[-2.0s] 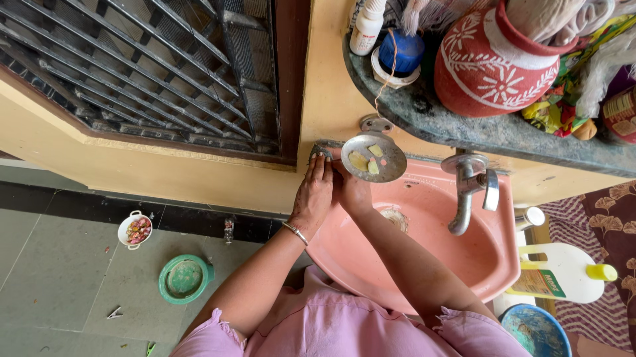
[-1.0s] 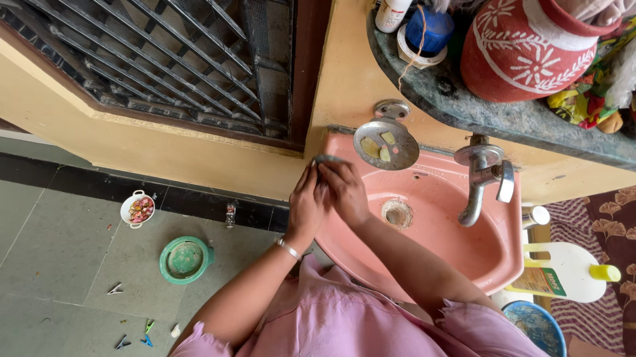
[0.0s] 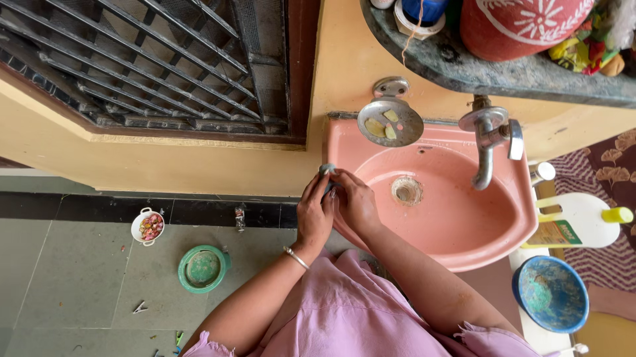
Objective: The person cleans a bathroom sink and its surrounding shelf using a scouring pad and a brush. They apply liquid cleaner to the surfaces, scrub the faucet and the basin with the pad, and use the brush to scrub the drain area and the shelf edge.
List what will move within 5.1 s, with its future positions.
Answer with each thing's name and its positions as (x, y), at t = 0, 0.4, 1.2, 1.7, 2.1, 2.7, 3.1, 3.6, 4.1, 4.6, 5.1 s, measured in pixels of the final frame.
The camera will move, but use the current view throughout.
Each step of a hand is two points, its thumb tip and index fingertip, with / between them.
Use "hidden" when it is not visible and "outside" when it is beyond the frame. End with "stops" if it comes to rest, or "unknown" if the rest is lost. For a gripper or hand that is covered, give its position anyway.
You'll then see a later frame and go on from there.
blue-grey scouring pad: (327, 174) (338, 220) (445, 273) (348, 235) (329, 199) (407, 256) (463, 257) (396, 254) (342, 211) (446, 262) (491, 261)
left hand: (331, 193)/(327, 171) (343, 246)/(345, 223) (437, 280)/(420, 261) (353, 250)/(359, 229) (334, 213)/(341, 200) (406, 257)/(404, 242) (452, 259)/(449, 250) (394, 254)/(391, 239) (351, 225)/(353, 214) (440, 263)/(436, 253) (478, 267)/(478, 247)
right hand: (339, 190)/(333, 174) (358, 241)/(351, 226) (437, 291)/(429, 272) (367, 257)/(362, 240) (337, 226)/(338, 213) (411, 266)/(409, 256) (461, 269)/(460, 258) (403, 264)/(400, 248) (351, 241)/(354, 221) (450, 273)/(449, 259) (495, 277)/(493, 260)

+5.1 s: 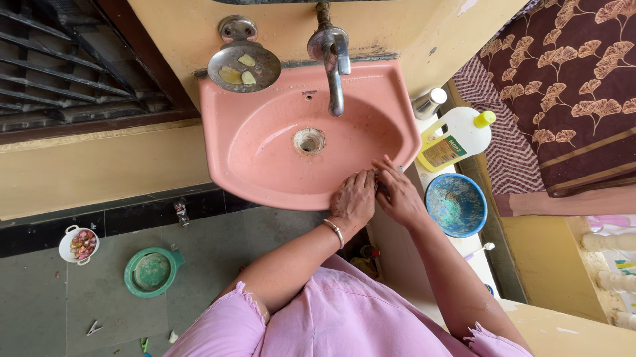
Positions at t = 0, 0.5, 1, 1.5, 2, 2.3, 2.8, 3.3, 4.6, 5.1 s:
blue-grey scouring pad: (378, 179) (251, 181) (204, 161) (304, 189) (322, 187) (290, 190) (210, 157) (280, 187) (237, 165) (277, 176)
left hand: (369, 188)/(368, 171) (260, 193)/(258, 175) (218, 181)/(219, 161) (301, 193)/(298, 180) (318, 191)/(314, 183) (287, 192)/(286, 182) (218, 172)/(220, 155) (278, 188)/(277, 174) (232, 165)/(232, 164) (274, 175)/(269, 177)
right hand: (381, 193)/(377, 178) (264, 203)/(264, 174) (225, 191)/(226, 163) (303, 199)/(303, 176) (320, 197)/(318, 177) (290, 200)/(289, 180) (221, 183)/(227, 160) (281, 197)/(282, 176) (238, 174)/(245, 170) (280, 183)/(282, 180)

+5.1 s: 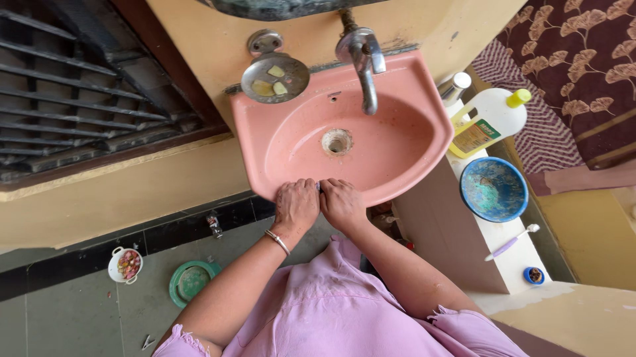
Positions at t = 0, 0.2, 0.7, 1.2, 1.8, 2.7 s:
blue-grey scouring pad: (319, 187) (356, 187) (430, 150) (426, 155) (349, 200) (440, 144)
left hand: (315, 187)/(311, 190) (353, 187)/(346, 192) (421, 164)/(413, 153) (412, 166)/(408, 165) (347, 202)/(343, 186) (433, 154)/(435, 136)
right hand: (323, 194)/(324, 190) (361, 194)/(359, 183) (435, 160)/(424, 145) (430, 166)/(421, 152) (354, 209)/(351, 187) (441, 152)/(450, 129)

